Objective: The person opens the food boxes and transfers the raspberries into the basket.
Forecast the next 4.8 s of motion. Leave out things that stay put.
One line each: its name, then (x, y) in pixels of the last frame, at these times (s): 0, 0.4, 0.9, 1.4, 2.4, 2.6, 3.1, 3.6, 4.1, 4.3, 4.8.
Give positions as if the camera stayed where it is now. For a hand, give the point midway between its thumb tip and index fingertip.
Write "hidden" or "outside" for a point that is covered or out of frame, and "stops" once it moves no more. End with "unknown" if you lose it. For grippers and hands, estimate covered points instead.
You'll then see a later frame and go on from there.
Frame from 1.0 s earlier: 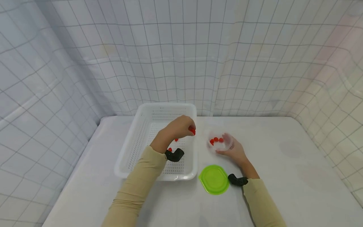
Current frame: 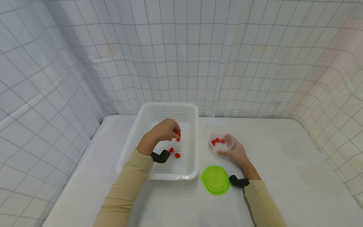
red raspberry: (179, 134) (174, 136) (168, 137) (165, 140) (158, 143) (157, 144) (155, 145) (162, 150) stops
left hand: (174, 136) (169, 138) (164, 140) (159, 140) (151, 144) (150, 145) (148, 144) (147, 141) (160, 136) (170, 133) (187, 128)

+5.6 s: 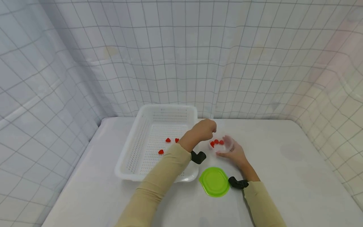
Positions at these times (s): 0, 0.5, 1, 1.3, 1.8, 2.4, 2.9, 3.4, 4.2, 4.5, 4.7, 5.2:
red raspberry: (212, 143) hidden hidden hidden hidden hidden hidden (211, 141) hidden hidden hidden (197, 125)
left hand: (207, 133) (213, 137) (215, 140) (215, 141) (217, 143) (217, 143) (217, 143) (217, 144) (216, 134) (210, 132) (207, 131) (192, 127)

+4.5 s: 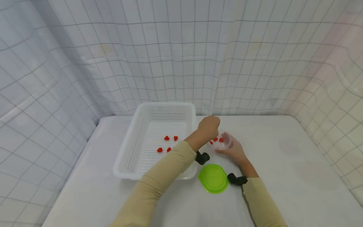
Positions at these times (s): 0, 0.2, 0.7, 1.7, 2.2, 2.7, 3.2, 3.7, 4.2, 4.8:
red raspberry: hidden hidden (196, 123) (164, 124) (159, 129) (155, 134) (151, 138) stops
left hand: (209, 130) (206, 128) (190, 125) (157, 128) (149, 130) (147, 132) (146, 132) (153, 125) (173, 114) (200, 118)

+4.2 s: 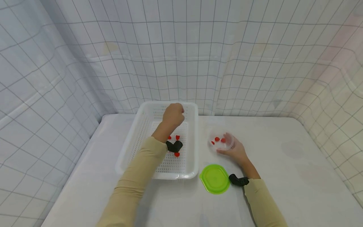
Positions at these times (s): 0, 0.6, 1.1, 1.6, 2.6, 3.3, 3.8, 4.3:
left hand: (176, 114) (204, 119) (217, 127) (221, 135) (220, 140) (218, 141) (218, 141) (218, 136)

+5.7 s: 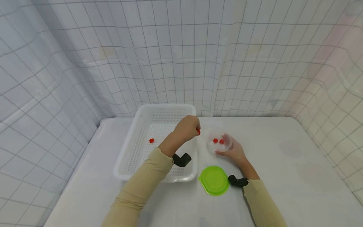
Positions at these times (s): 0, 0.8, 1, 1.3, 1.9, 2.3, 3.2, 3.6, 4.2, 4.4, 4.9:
red raspberry: (199, 131) (182, 136) (181, 136) (181, 139) (180, 143) stops
left hand: (193, 132) (177, 138) (175, 138) (174, 139) (174, 142) (174, 143) (175, 141) (181, 128) (190, 126) (195, 127) (201, 130)

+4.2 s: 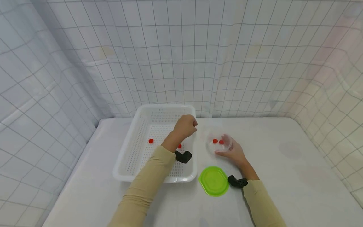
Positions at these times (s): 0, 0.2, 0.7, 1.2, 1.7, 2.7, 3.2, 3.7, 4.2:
left hand: (190, 126) (194, 127) (200, 130) (209, 133) (211, 136) (216, 140) (216, 140) (216, 141) (220, 142)

